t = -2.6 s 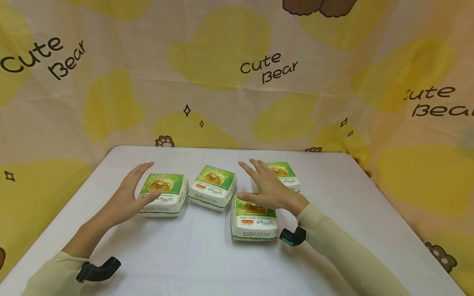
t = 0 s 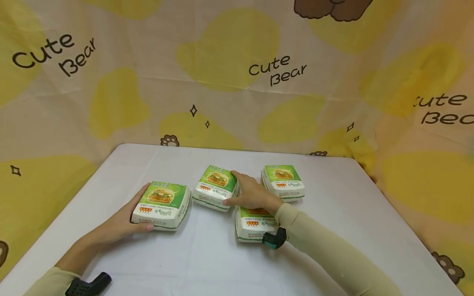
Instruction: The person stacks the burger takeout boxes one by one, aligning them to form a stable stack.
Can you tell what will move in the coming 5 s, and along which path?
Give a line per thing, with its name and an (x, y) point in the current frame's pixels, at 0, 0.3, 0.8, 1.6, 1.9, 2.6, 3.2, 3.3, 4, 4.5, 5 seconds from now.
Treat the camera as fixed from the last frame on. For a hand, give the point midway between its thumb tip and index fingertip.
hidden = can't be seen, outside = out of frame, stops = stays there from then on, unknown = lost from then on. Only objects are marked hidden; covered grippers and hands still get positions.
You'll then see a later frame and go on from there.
green and white burger box: (161, 206) (161, 205) (161, 206) (161, 207) (161, 207) (161, 207) (159, 210) (159, 212) (158, 219) stops
green and white burger box: (216, 187) (214, 189) (213, 187) (210, 175) (213, 179) (212, 178) (188, 176) (183, 179) (160, 189) stops
green and white burger box: (256, 222) (256, 222) (256, 222) (251, 212) (252, 213) (247, 215) (244, 217) stops
left hand: (147, 204) (147, 204) (147, 204) (148, 205) (148, 204) (148, 204) (147, 205) (147, 205) (151, 215) stops
right hand: (224, 186) (225, 186) (223, 183) (222, 171) (224, 172) (224, 173) (201, 173) (197, 176) (172, 185) stops

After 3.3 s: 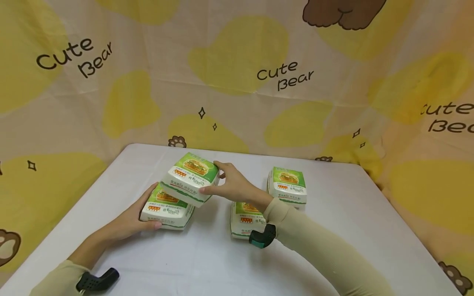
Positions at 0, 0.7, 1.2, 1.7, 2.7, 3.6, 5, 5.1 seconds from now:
green and white burger box: (167, 209) (166, 216) stops
green and white burger box: (191, 178) (169, 188) stops
left hand: (155, 203) (159, 212) (158, 212) (158, 212) (136, 196) (123, 150) (144, 170) (143, 169)
right hand: (204, 176) (181, 184) (178, 184) (180, 182) (213, 165) (248, 183) (255, 211) (255, 211)

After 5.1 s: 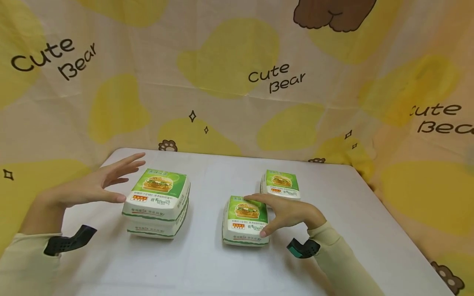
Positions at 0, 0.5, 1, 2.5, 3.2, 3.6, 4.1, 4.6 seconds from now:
green and white burger box: (246, 220) (245, 220) (245, 219) (207, 171) (167, 170) (155, 172) (148, 172) (150, 173)
left hand: (131, 176) (132, 177) (139, 183) (135, 181) (134, 181) (133, 186) (131, 189) (120, 170)
right hand: (249, 216) (248, 217) (248, 216) (216, 168) (175, 165) (161, 166) (155, 166) (155, 164)

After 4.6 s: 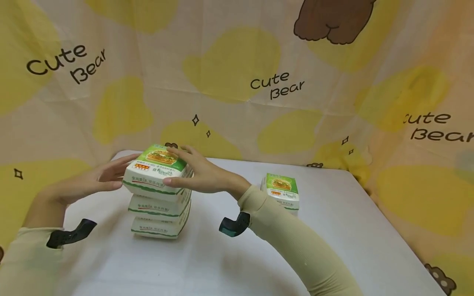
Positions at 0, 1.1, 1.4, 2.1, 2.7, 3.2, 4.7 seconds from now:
left hand: (128, 170) (105, 138) (111, 133) (116, 135) (118, 133) (128, 141) (137, 156)
right hand: (163, 164) (190, 168) (229, 171) (278, 180) (282, 190) stops

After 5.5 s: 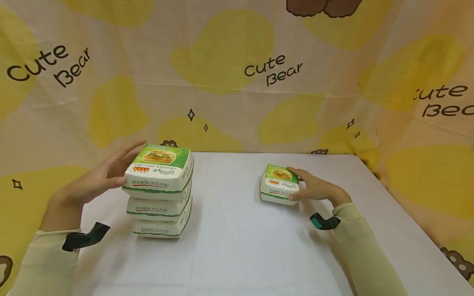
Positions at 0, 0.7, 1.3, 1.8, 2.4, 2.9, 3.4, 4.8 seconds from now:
green and white burger box: (159, 173) (154, 172) (153, 172) (153, 172) (152, 176) (151, 182) (153, 184) (153, 189)
green and white burger box: (280, 184) (270, 168) (245, 143) (220, 135) (185, 135) (145, 143) (141, 148) (142, 150)
left hand: (133, 161) (130, 162) (128, 163) (129, 164) (128, 163) (128, 169) (126, 171) (122, 167)
right hand: (285, 182) (277, 165) (255, 141) (231, 132) (196, 127) (157, 132) (151, 137) (150, 138)

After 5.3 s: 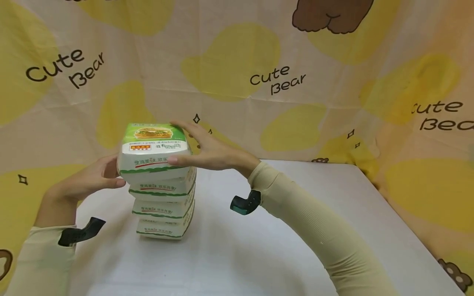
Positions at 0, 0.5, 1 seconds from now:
left hand: (132, 166) (127, 156) (125, 152)
right hand: (167, 140) (171, 136) (188, 131)

